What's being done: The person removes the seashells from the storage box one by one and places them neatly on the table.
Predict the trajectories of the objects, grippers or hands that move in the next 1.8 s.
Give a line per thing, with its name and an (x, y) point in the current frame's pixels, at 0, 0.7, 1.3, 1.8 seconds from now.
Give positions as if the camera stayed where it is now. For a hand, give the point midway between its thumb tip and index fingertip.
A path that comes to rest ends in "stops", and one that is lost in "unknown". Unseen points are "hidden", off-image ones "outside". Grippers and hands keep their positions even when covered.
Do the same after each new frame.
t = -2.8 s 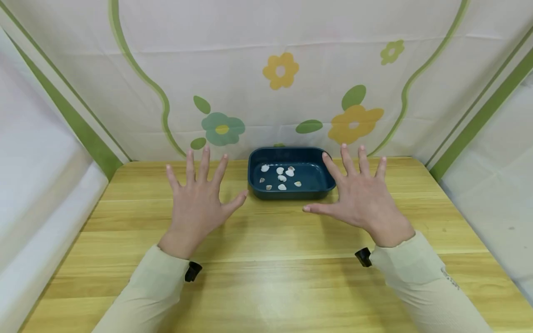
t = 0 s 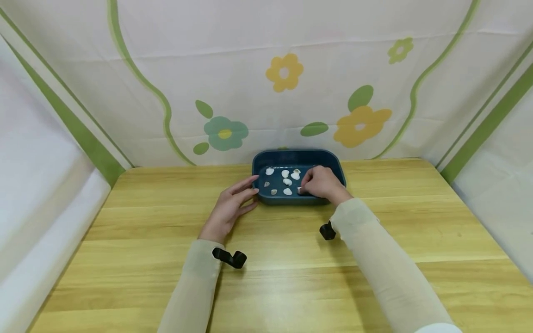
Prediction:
small pale seashell: (300, 191) (298, 182) (267, 191) (260, 214)
right hand: (302, 191) (300, 181) (269, 192) (259, 215)

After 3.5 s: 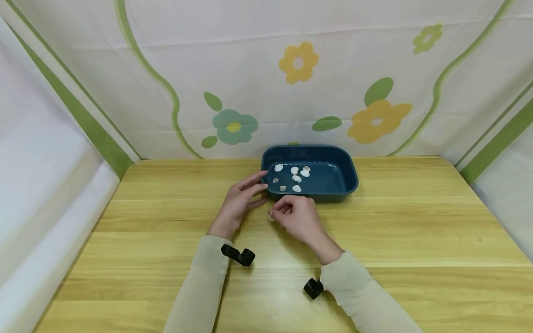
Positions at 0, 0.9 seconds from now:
right hand: (270, 214) (307, 183)

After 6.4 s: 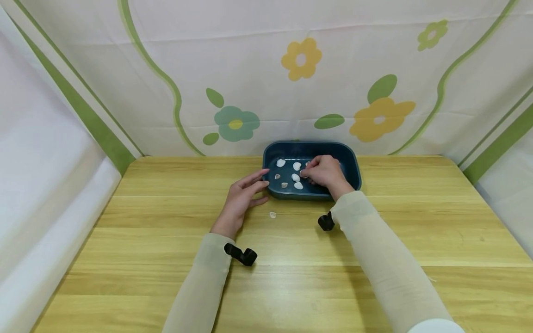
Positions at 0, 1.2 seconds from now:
white fan-shaped seashell: (303, 172) (309, 147)
right hand: (305, 172) (311, 148)

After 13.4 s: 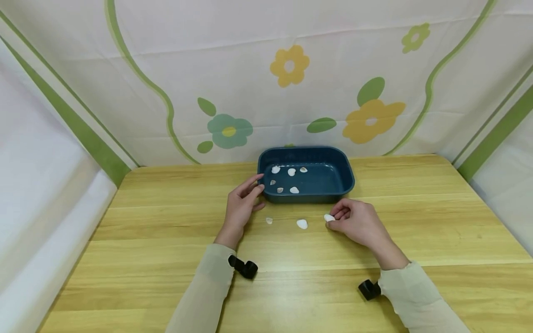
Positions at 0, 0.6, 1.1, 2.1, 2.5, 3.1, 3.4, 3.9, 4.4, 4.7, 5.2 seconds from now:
white rounded seashell: (294, 191) (294, 191) (294, 191) (294, 190) (294, 191) (293, 189) (293, 187) (296, 184) (291, 167) (288, 190) (275, 232)
right hand: (330, 222) (319, 201) (298, 184) (294, 190) (295, 190) (294, 189) (294, 186) (297, 183) (291, 166) (288, 189) (274, 234)

